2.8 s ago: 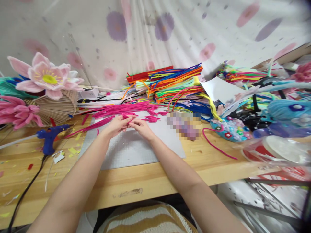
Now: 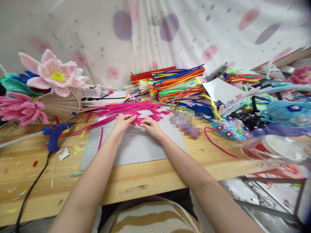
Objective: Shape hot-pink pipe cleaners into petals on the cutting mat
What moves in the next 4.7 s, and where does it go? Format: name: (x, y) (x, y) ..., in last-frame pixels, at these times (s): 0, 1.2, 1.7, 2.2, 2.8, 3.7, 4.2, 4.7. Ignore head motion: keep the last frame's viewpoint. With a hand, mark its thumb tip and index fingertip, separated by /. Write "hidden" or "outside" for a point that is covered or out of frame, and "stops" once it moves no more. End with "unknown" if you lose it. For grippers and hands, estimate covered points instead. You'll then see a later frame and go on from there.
hot-pink pipe cleaner petal: (137, 120) (139, 123) (139, 123) (168, 103) (158, 112) (154, 114) (153, 115) hidden
left hand: (138, 117)/(137, 117) (142, 121)/(141, 122) (139, 118)/(139, 122) (116, 119)/(118, 118) (144, 122)/(144, 117) (153, 122)/(151, 113) (148, 122)/(148, 115) (106, 123)/(103, 120)
right hand: (139, 125)/(139, 126) (141, 124)/(142, 127) (140, 125)/(140, 126) (166, 109)/(164, 108) (160, 113)/(159, 110) (161, 119)/(155, 116) (159, 120)/(155, 114) (157, 118)/(154, 116)

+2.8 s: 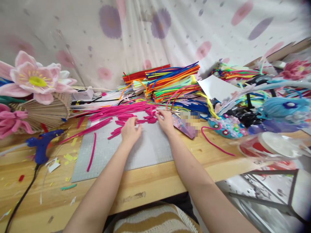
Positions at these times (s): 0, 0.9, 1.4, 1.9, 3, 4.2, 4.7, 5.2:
hot-pink pipe cleaner petal: (154, 114) (149, 116) (148, 117) hidden hidden hidden hidden hidden
long hot-pink pipe cleaner: (93, 152) (93, 152) (93, 152) hidden (92, 142) (84, 158) stops
folded hot-pink pipe cleaner: hidden hidden hidden hidden (133, 106) (128, 128) (128, 132) (127, 135)
left hand: (139, 125)/(138, 120) (148, 124)/(146, 114) (143, 125)/(143, 117) (98, 129)/(95, 126) (113, 135)/(113, 130) (125, 129)/(127, 132) (128, 133)/(130, 133) (128, 133)/(130, 134)
right hand: (155, 115)/(154, 111) (156, 121)/(150, 118) (155, 121)/(150, 115) (152, 120)/(149, 118) (134, 110)/(132, 110) (129, 125)/(134, 126) stops

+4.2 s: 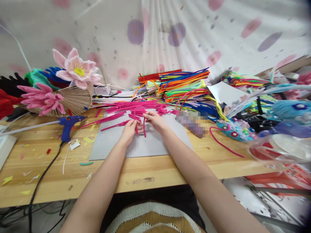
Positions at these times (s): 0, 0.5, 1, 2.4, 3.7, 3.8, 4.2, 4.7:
folded hot-pink pipe cleaner: (141, 118) (140, 122) (140, 125) (142, 122) (134, 125) (134, 126) (130, 120) (121, 118)
left hand: (138, 119)/(139, 122) (140, 123)/(142, 124) (140, 124)/(142, 124) (138, 129)/(140, 132) (130, 127)/(131, 124) (131, 128)/(131, 122) (132, 120)/(130, 118) (126, 120)/(124, 118)
right hand: (143, 115)/(146, 117) (143, 116)/(145, 117) (142, 116)/(145, 118) (147, 117)/(144, 116) (140, 128)/(139, 127) (139, 126)/(140, 127) (134, 124)/(135, 124) (139, 120)/(139, 118)

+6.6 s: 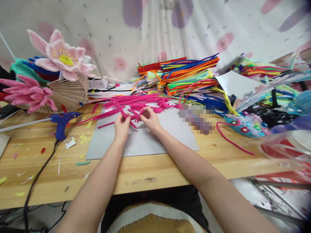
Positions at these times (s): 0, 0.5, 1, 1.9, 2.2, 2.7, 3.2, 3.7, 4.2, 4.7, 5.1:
folded hot-pink pipe cleaner: (124, 115) (127, 115) (116, 111) (114, 119) (116, 116) (111, 115) (109, 119) (109, 114) (123, 103) (130, 102) (122, 105)
short hot-pink pipe cleaner pieces: (139, 115) (138, 116) (130, 118) hidden hidden hidden hidden hidden hidden hidden hidden
left hand: (131, 117)/(130, 114) (134, 117)/(133, 115) (122, 110)/(120, 112) (108, 112)/(110, 112) (108, 107)/(110, 108) (97, 103)/(102, 102) (98, 105)/(101, 105) (97, 104)/(98, 102) (114, 97)/(117, 97) (131, 100)/(132, 100) (123, 103)/(126, 103)
right hand: (139, 116)/(141, 113) (140, 116)/(139, 113) (136, 121)/(131, 118) (128, 130)/(133, 134) (130, 129)/(133, 132) (119, 125)/(124, 125) (119, 128)/(124, 132) (122, 124)/(127, 128) (143, 112)/(146, 117) (143, 113)/(144, 116) (134, 118)/(137, 124)

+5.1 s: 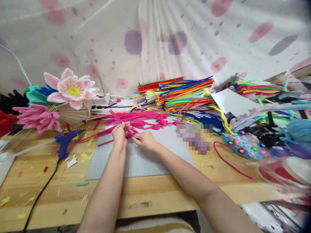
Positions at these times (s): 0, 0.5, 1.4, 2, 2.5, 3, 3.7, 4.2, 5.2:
folded hot-pink pipe cleaner: (123, 125) (120, 130) (119, 126) (120, 128) (127, 130) (130, 130) (133, 129) (134, 128) (138, 130)
left hand: (124, 123)/(127, 123) (120, 126)/(123, 126) (125, 132)/(124, 134) (125, 134)/(124, 135) (132, 137)/(129, 137) (133, 138)/(131, 134) (133, 138)/(132, 134) (134, 139)/(133, 135) (134, 140)/(131, 133)
right hand: (133, 138)/(137, 143) (131, 143)/(135, 148) (135, 132)/(137, 131) (140, 135)/(140, 136) (136, 132)/(137, 131) (139, 120)/(140, 119) (140, 121)/(141, 121) (145, 116)/(145, 115) (139, 128)/(139, 126)

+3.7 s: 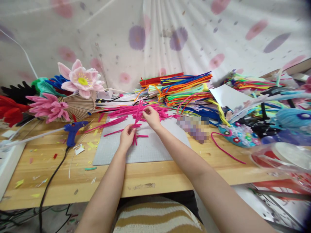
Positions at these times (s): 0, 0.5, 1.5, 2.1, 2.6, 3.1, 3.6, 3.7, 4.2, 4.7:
folded hot-pink pipe cleaner: (137, 120) (137, 119) (141, 120) (142, 119) (144, 117) (151, 110) (150, 110) (150, 111) (151, 113) (156, 111)
left hand: (136, 129)/(135, 125) (137, 129)/(136, 126) (137, 130)/(134, 124) (142, 129)/(141, 124) (140, 124)/(141, 129) (141, 126)/(142, 128) (142, 124)/(144, 131) (142, 123)/(143, 130) (147, 125)/(148, 131) (143, 129)/(142, 137)
right hand: (143, 112)/(143, 112) (147, 108)/(147, 107) (142, 119)/(142, 117) (138, 119)/(138, 123) (140, 117)/(140, 121) (149, 107)/(148, 111) (150, 106)/(148, 110) (151, 106)/(148, 110) (151, 107)/(151, 108) (153, 104)/(153, 105)

